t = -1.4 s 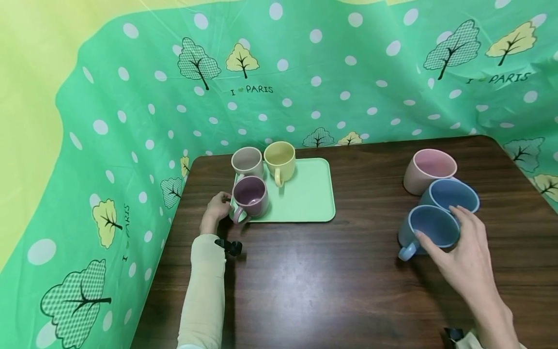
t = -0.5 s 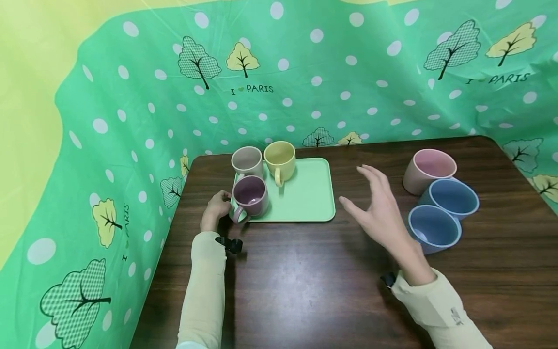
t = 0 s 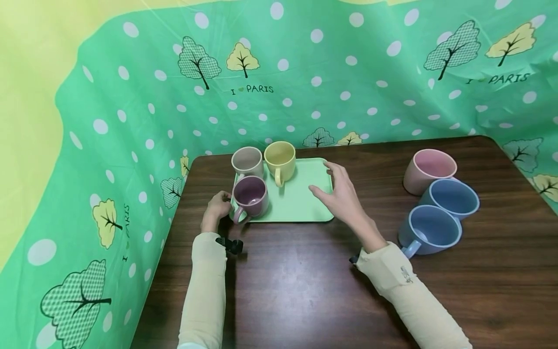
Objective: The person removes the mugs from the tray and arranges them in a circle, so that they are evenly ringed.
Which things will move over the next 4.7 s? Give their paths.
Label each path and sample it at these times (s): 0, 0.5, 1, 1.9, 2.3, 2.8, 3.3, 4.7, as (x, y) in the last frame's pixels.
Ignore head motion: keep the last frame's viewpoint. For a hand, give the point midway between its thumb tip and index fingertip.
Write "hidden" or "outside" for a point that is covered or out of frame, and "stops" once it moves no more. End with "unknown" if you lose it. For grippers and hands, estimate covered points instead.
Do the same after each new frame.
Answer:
yellow mug: (280, 160) (280, 160) (280, 160) (279, 159) (279, 160) (289, 168) (303, 171) (348, 197)
right hand: (327, 173) (306, 162) (301, 155) (288, 152) (289, 152) (298, 159) (311, 161) (356, 186)

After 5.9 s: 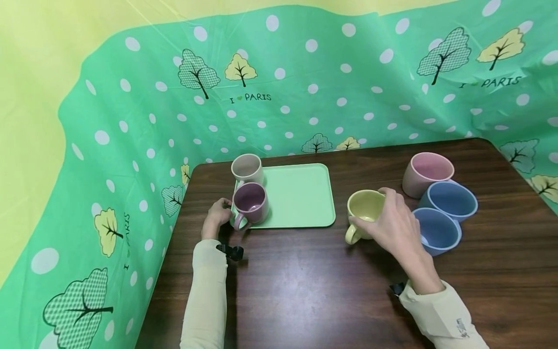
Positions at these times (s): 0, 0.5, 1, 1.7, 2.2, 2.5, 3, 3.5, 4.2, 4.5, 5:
yellow mug: (367, 212) (373, 213) (377, 217) (380, 218) stops
right hand: (378, 205) (383, 207) (388, 210) (390, 214) (392, 217) (392, 217) (392, 216) (381, 206) (328, 197) (306, 193) (275, 198)

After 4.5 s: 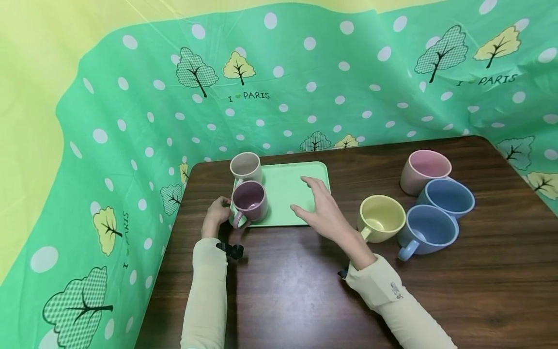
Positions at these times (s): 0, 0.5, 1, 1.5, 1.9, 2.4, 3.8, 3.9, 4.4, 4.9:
purple mug: (249, 200) (249, 200) (249, 200) (248, 200) (249, 200) (253, 203) (305, 184) (308, 184) (329, 178) (341, 178)
right hand: (305, 191) (274, 196) (261, 199) (256, 195) (256, 197) (259, 200) (313, 179) (318, 178) (339, 172) (353, 171)

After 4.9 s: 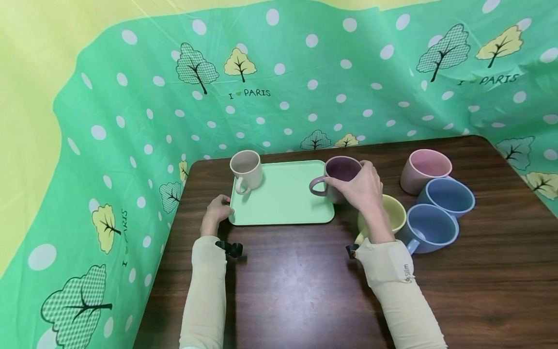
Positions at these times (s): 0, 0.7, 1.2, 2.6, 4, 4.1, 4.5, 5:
purple mug: (342, 176) (349, 180) (354, 185) (358, 186) stops
right hand: (354, 169) (360, 174) (367, 178) (373, 175) (302, 153) (296, 153) (279, 157) (267, 162)

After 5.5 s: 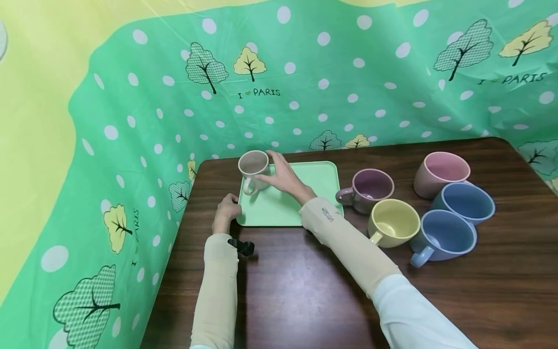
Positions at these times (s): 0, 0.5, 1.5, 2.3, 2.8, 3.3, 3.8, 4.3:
beige-gray mug: (255, 170) (254, 169) (258, 172) (261, 175) (262, 177) (264, 179) (269, 176) (281, 160)
right hand: (269, 163) (263, 161) (267, 165) (266, 168) (267, 169) (269, 172) (273, 168) (285, 151)

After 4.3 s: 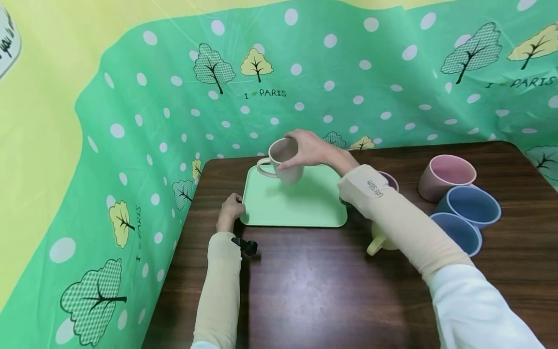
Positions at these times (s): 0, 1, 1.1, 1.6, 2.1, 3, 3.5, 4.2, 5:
beige-gray mug: (286, 160) (319, 153) (322, 153) (339, 152) (355, 153) (375, 156) (385, 158) (392, 164) (396, 168)
right hand: (290, 152) (324, 143) (328, 142) (345, 141) (362, 141) (382, 149) (394, 156) (402, 163) (398, 164)

